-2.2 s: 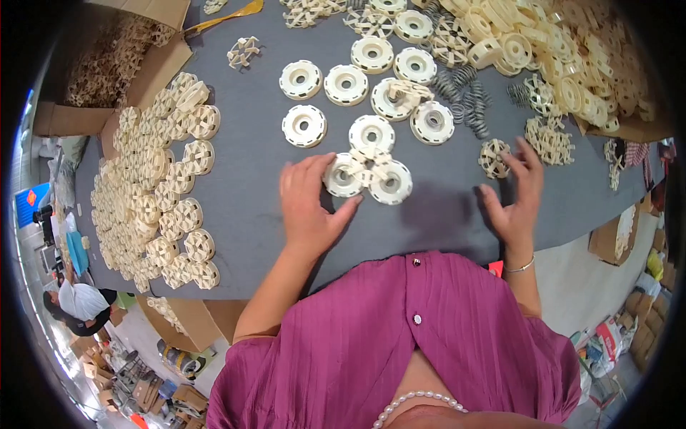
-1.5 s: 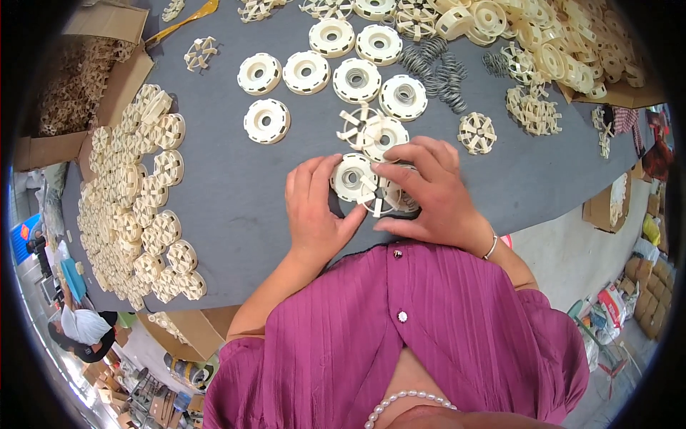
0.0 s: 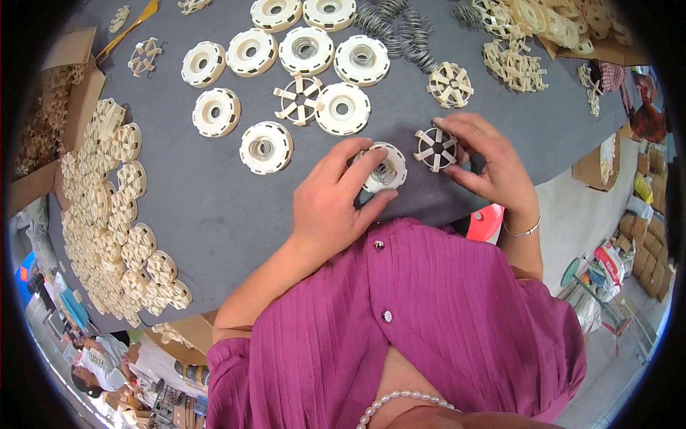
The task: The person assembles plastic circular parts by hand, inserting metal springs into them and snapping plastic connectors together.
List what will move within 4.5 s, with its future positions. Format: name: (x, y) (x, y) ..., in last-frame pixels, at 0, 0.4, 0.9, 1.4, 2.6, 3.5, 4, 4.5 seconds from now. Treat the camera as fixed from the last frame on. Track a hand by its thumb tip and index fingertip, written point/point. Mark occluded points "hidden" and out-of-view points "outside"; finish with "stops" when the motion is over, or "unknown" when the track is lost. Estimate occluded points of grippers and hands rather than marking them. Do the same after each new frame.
cream slotted round base: (382, 167) (381, 168) (379, 163) (377, 164) (275, 208) (184, 207) stops
cream slotted round base: (266, 147) (266, 147) (266, 147) (266, 147) (266, 147) (359, 182) (384, 176) (385, 177)
cream spoked plastic connector: (436, 148) (435, 146) (425, 132) (402, 172) (274, 205) (182, 206) stops
cream spoked plastic connector: (450, 85) (450, 85) (450, 85) (450, 85) (456, 85) (462, 137) (461, 105) (365, 193)
cream spoked plastic connector: (450, 87) (450, 87) (450, 87) (450, 87) (455, 88) (461, 140) (457, 106) (362, 192)
left hand: (384, 192)/(381, 151) (377, 187)/(380, 160) (379, 177)/(379, 151) (380, 195)/(368, 127) (287, 226)/(254, 189) (362, 207)/(344, 157) (388, 203)/(381, 151) (386, 205)/(359, 142)
right hand: (450, 172)/(441, 120) (445, 172)/(440, 124) (431, 156)/(435, 110) (412, 192)/(409, 145) (441, 101)/(466, 62) (450, 120)/(463, 85) (453, 128)/(464, 78) (389, 206)/(377, 112)

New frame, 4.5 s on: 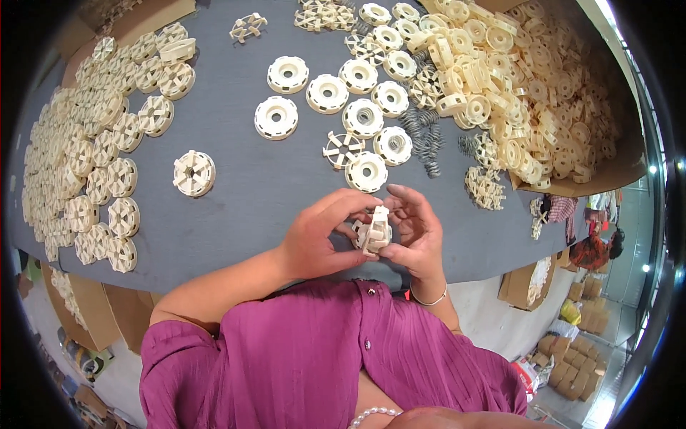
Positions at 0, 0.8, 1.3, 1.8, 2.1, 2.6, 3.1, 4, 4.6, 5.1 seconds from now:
cream slotted round base: (366, 236) (365, 238) (365, 238) (365, 238) (365, 238) (362, 234) (363, 235) (223, 190) (209, 173) (209, 173)
cream spoked plastic connector: (376, 231) (371, 221) (383, 225) (425, 205) (426, 222) (424, 227) (369, 235) (225, 188) (208, 172) (208, 172)
cream spoked plastic connector: (371, 231) (366, 222) (365, 213) (335, 177) (349, 184) (349, 184) (349, 184) (349, 184) (361, 223) (415, 194)
left hand: (370, 253)/(376, 197) (344, 226)/(354, 216) (345, 213)/(347, 203) (294, 202)/(314, 159) (354, 261)/(373, 215) (357, 253)/(372, 218) (355, 247)/(364, 208) (233, 217)/(211, 172) (332, 242)/(346, 186) (388, 166)/(388, 128)
right hand: (376, 253)/(389, 184) (341, 251)/(372, 194) (379, 218)/(383, 185) (430, 219)/(428, 199) (419, 248)/(432, 209) (419, 250)/(434, 216) (367, 259)/(385, 222) (417, 183)/(427, 168) (360, 248)/(356, 208) (403, 216)/(417, 184)

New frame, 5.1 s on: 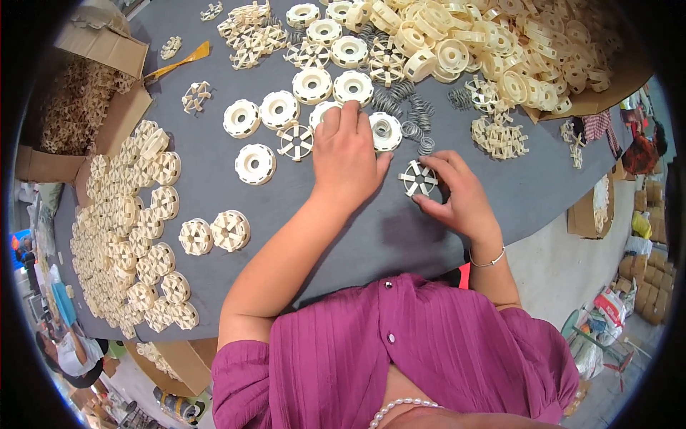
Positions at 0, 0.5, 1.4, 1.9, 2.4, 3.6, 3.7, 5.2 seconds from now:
cream slotted round base: (355, 170) (355, 170) (355, 170) (355, 170) (375, 176) (383, 177) stops
cream slotted round base: (383, 132) (382, 225) (382, 228) (282, 220) (260, 220) stops
cream spoked plastic connector: (418, 178) (432, 191) (383, 227) (282, 219) (259, 220) stops
tangled bunch of metal springs: (427, 145) (427, 145) (427, 145) (427, 145) (380, 190) (372, 221) (367, 213) (358, 221)
left hand: (385, 157)/(367, 122) (379, 252)/(374, 210) (376, 241)/(377, 205) (297, 242)/(274, 201) (369, 212)/(353, 175) (355, 205)/(372, 217) (356, 202)/(373, 211) (363, 230)/(357, 209)
right hand: (419, 201)/(422, 163) (435, 213)/(440, 175) (388, 254)/(393, 213) (431, 175)/(437, 148) (384, 204)/(377, 177) (383, 235)/(374, 222) (385, 229)/(378, 211) (378, 224)/(373, 205)

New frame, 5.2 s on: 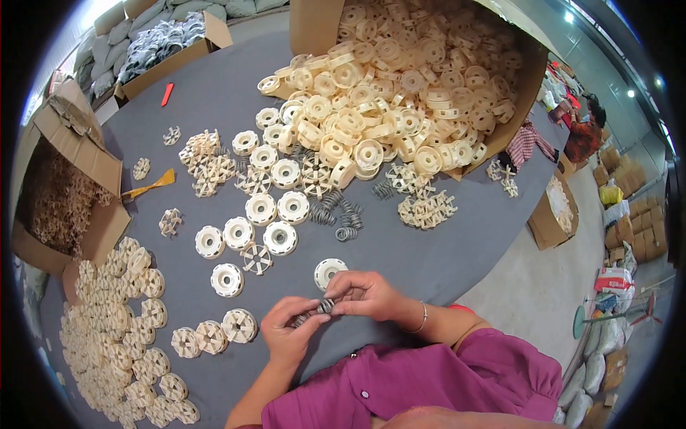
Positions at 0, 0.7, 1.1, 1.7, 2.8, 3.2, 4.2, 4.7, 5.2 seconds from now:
cream slotted round base: (331, 275) (331, 275) (331, 275) (326, 278) (336, 296) (337, 297) (216, 308) stops
cream slotted round base: (280, 238) (280, 238) (280, 238) (280, 238) (280, 238) (280, 238) (299, 266) (327, 301) (327, 302)
cream spoked plastic connector: (256, 257) (256, 257) (256, 257) (254, 259) (361, 287) (339, 296) (216, 306) stops
cream spoked plastic connector: hidden hidden hidden hidden hidden hidden hidden (408, 207) (379, 195)
tangled bunch of metal springs: (316, 311) (324, 300) (291, 295) hidden (301, 313) (312, 315) hidden hidden hidden
metal coil spring: hidden (333, 294) (337, 268) (331, 276) (331, 276) hidden hidden hidden hidden
left hand: (326, 318)/(316, 302) (324, 304)/(323, 295) (289, 291)/(291, 279) (264, 277)/(258, 267) (324, 303)/(314, 286) (334, 311)/(325, 286) (255, 329)/(220, 304) (338, 324)/(315, 285) (341, 320)/(319, 284)
right hand: (337, 310)/(329, 296) (340, 302)/(342, 295) (348, 273)/(350, 264) (345, 281)/(344, 259) (372, 305)/(364, 263) (355, 318)/(338, 282) (310, 288)/(293, 261) (410, 221)/(411, 205) (394, 222)/(399, 197)

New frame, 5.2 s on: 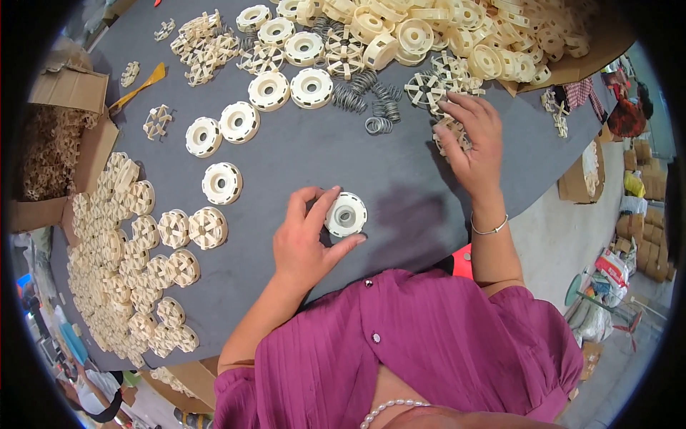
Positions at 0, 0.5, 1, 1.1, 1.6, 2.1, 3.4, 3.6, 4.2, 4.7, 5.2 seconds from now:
cream slotted round base: (345, 214) (346, 214) (347, 221) (347, 218) (343, 222) (342, 222) (342, 228) (339, 230) (341, 232) stops
cream spoked plastic connector: hidden (445, 81) (437, 98) (454, 81) (389, 187) (339, 222) (423, 194) (531, 132) (546, 106) stops
cream spoked plastic connector: hidden hidden hidden hidden hidden hidden hidden (436, 156) (452, 147) (468, 146) (429, 191)
cream spoked plastic connector: (424, 89) (427, 69) (431, 114) (420, 118) stops
left hand: (358, 236)/(337, 189) (354, 231)/(343, 200) (349, 247)/(339, 198) (347, 247)/(339, 199) (350, 255)/(336, 201) (337, 237)/(328, 207) (343, 247)/(339, 213) (335, 248)/(335, 218) (339, 244)/(341, 219) (342, 247)/(343, 219) (349, 252)/(344, 219)
right hand: (438, 125)/(450, 96) (420, 91)/(437, 65) (435, 110)/(454, 80) (440, 97)/(460, 69) (399, 207)/(400, 167) (364, 243)/(349, 205) (420, 210)/(427, 172) (516, 139)/(532, 133) (462, 155)/(463, 141) (471, 159)/(480, 129) (431, 209)/(440, 163)

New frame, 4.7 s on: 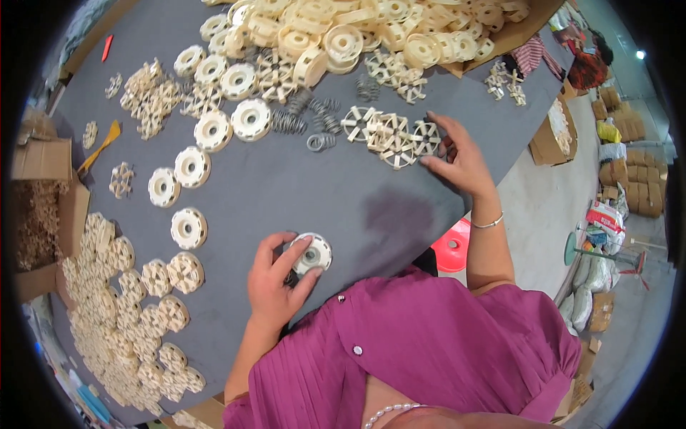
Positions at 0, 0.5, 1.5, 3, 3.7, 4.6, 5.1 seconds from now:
cream slotted round base: (311, 254) (315, 250) (318, 251) (209, 277) stops
cream spoked plastic connector: (426, 137) (392, 193) (323, 252) (209, 277) stops
tangled bunch of metal springs: (290, 279) (296, 275) (293, 280) (303, 236) (302, 264) (314, 289) (316, 280)
left hand: (315, 265)/(309, 238) (323, 268)/(310, 238) (314, 271)/(297, 237) (321, 244)/(304, 221) (324, 270)/(315, 249) (310, 270)/(329, 303) (319, 279)/(331, 284)
right hand: (429, 151)/(434, 118) (395, 211)/(393, 164) (333, 275)/(316, 234) (326, 231)/(315, 202) (332, 265)/(316, 260) (344, 280)/(330, 275) (344, 273)/(329, 268)

